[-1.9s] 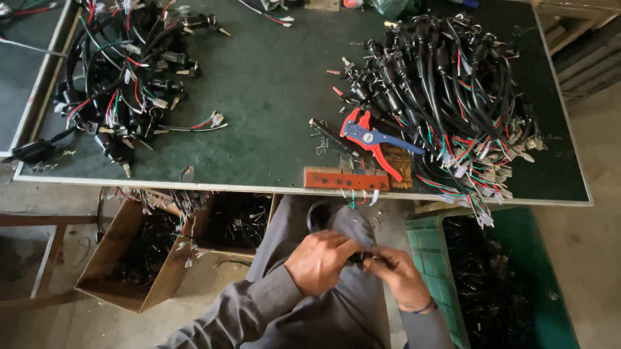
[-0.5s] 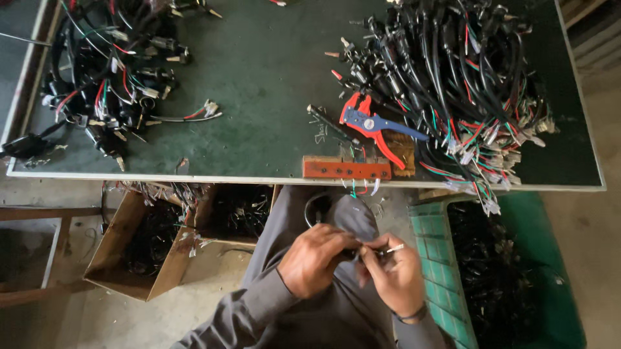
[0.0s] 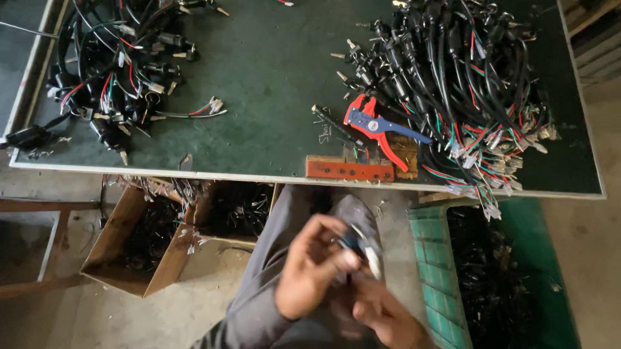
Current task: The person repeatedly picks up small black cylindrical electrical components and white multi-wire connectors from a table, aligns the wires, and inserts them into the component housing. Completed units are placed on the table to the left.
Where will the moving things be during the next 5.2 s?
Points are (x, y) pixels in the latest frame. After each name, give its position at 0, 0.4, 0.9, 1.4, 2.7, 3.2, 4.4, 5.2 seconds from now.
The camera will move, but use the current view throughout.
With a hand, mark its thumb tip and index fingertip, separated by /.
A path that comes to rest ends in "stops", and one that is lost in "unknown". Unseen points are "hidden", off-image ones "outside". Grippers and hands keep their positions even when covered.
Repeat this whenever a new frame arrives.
black ignition switch with cable: hidden hidden hidden (206, 98) (332, 250) (330, 258) (333, 216) (339, 214)
left hand: (354, 258)/(347, 234) (318, 245)/(340, 235) (137, 84)/(141, 78) (218, 122)/(237, 119) (357, 242)/(357, 238) (355, 249)/(352, 244) (343, 192)/(345, 197) (354, 194)/(352, 204)
right hand: (379, 241)/(366, 234) (503, 135)/(512, 117) (422, 205)/(420, 196) (385, 245)/(388, 226) (361, 260)/(353, 255) (365, 261)/(362, 258) (358, 196)/(365, 198) (373, 193)/(376, 196)

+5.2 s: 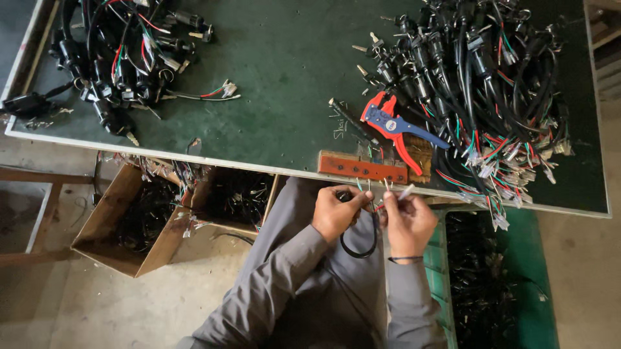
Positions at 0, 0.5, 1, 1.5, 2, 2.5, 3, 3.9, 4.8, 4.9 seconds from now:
black ignition switch with cable: (351, 213) (350, 211) (349, 211) (349, 211) (351, 209) (349, 205) (347, 207) (368, 252) (370, 249) (365, 248)
pair of keys on a ring: hidden hidden hidden hidden hidden hidden hidden (386, 255) (457, 267) (458, 271)
left hand: (369, 194)/(365, 204) (368, 194)/(364, 203) (366, 192)/(365, 201) (367, 191)/(364, 201) (368, 192)/(365, 202) (366, 191)/(363, 202) (365, 188)/(360, 193) (380, 273)/(386, 248) (381, 272)/(390, 249) (379, 266)/(389, 242)
right hand: (388, 194)/(391, 198) (378, 196)/(384, 198) (400, 198)/(391, 196) (385, 194)/(378, 203) (388, 191)/(380, 195) (390, 182)/(376, 199) (369, 198)/(362, 198) (390, 260)/(387, 268) (477, 281)/(470, 269) (455, 267)/(451, 258)

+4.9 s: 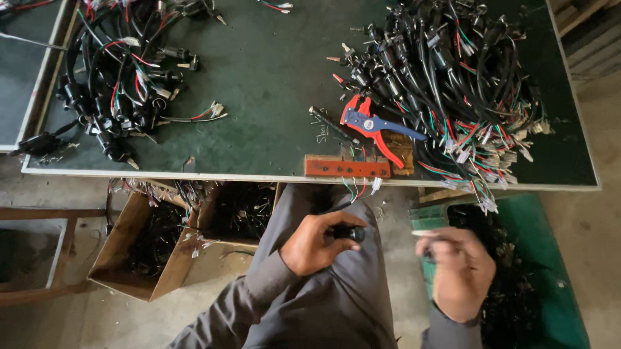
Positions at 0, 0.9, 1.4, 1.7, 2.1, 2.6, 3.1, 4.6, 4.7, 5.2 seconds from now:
black ignition switch with cable: (343, 233) (364, 245) (574, 284) (489, 86) hidden hidden hidden hidden hidden hidden
black ignition switch with cable: (115, 146) (115, 146) (115, 146) (115, 146) (113, 135) (112, 123) (273, 102) (334, 254) stops
pair of keys on a ring: (431, 242) (389, 255) hidden hidden hidden hidden hidden hidden hidden hidden
left hand: (358, 249)/(365, 225) (367, 262)/(371, 235) (350, 241)/(354, 225) (302, 227)/(318, 231) (103, 97)/(64, 83) (63, 76)/(68, 84) (246, 171)/(252, 155) (359, 255)/(353, 238) (359, 256)/(354, 240) (357, 249)/(354, 244)
right hand: (428, 239)/(424, 232) (405, 230)/(390, 248) (548, 182)/(550, 170) (484, 89)/(484, 75) (396, 230)/(388, 223) (357, 261)/(351, 257) (371, 254)/(369, 237) (381, 262)/(376, 256) (376, 264)/(373, 257) (366, 260)/(364, 256)

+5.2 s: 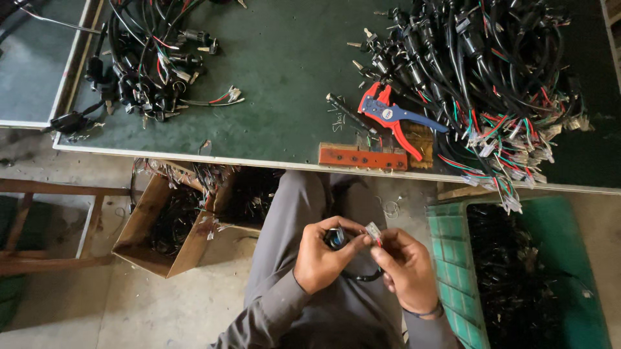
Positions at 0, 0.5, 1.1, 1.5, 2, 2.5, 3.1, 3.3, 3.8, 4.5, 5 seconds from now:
black ignition switch with cable: (340, 242) (334, 187) (328, 172) (332, 171) (331, 173) (326, 171) (329, 173) (325, 173) (333, 182) (358, 213) (354, 214)
left hand: (367, 238)/(364, 234) (359, 186)/(356, 184) (355, 173)/(355, 174) (363, 176)/(365, 185) (363, 175)/(361, 184) (363, 174)/(361, 183) (363, 176)/(360, 185) (362, 174)/(360, 181) (365, 193)/(353, 179) (372, 245)/(373, 215) (371, 249)/(375, 231)
right hand: (375, 250)/(375, 247) (377, 184)/(385, 182) (374, 174)/(378, 174) (382, 170)/(386, 169) (383, 177)/(390, 177) (389, 177)/(389, 178) (391, 176)/(391, 177) (386, 186)/(382, 187) (370, 183)/(366, 184) (387, 238)/(388, 231) (391, 241)/(391, 231)

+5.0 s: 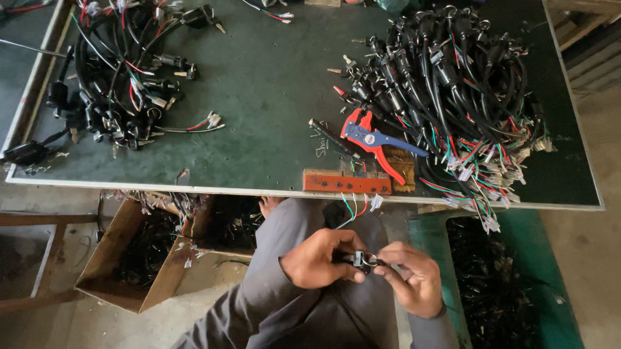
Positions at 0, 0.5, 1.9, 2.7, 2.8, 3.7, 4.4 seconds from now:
black ignition switch with cable: (349, 258) (351, 259) (335, 248) (342, 256) (341, 256) hidden (493, 57)
pair of keys on a ring: (376, 262) (379, 271) (442, 241) (384, 260) (372, 265) hidden hidden
left hand: (361, 281)/(365, 261) (363, 280)/(368, 259) (350, 267)/(355, 244) (349, 267)/(355, 248) (351, 266)/(358, 248) (313, 272)/(314, 248) (128, 66)/(106, 66)
right hand: (380, 269)/(379, 259) (372, 272)/(376, 250) (442, 252)/(444, 241) (377, 254)/(393, 249) (369, 257)/(385, 252) (450, 181)/(452, 172) (354, 253)/(348, 256)

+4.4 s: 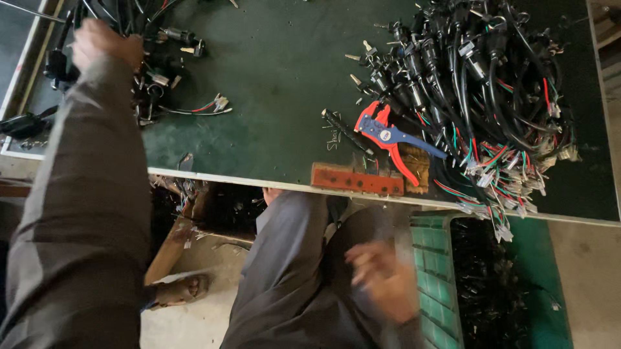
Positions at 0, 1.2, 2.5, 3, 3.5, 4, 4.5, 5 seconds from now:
black ignition switch with cable: hidden (273, 66) (342, 250) (346, 258) (340, 249) (331, 215) (332, 207) (340, 212)
left hand: (131, 41)/(106, 39) (315, 164)/(319, 140) (371, 255)/(364, 250) (358, 272)/(380, 250) (365, 249)/(363, 245) (352, 208)/(351, 207) (349, 200)/(348, 198) (360, 203)/(358, 215)
right hand: (363, 255)/(357, 257) (396, 264)/(395, 250) (376, 269)/(367, 264) (388, 262)/(396, 247) (374, 278)/(374, 258) (368, 209)/(371, 210) (369, 203)/(371, 199) (377, 204)/(382, 209)

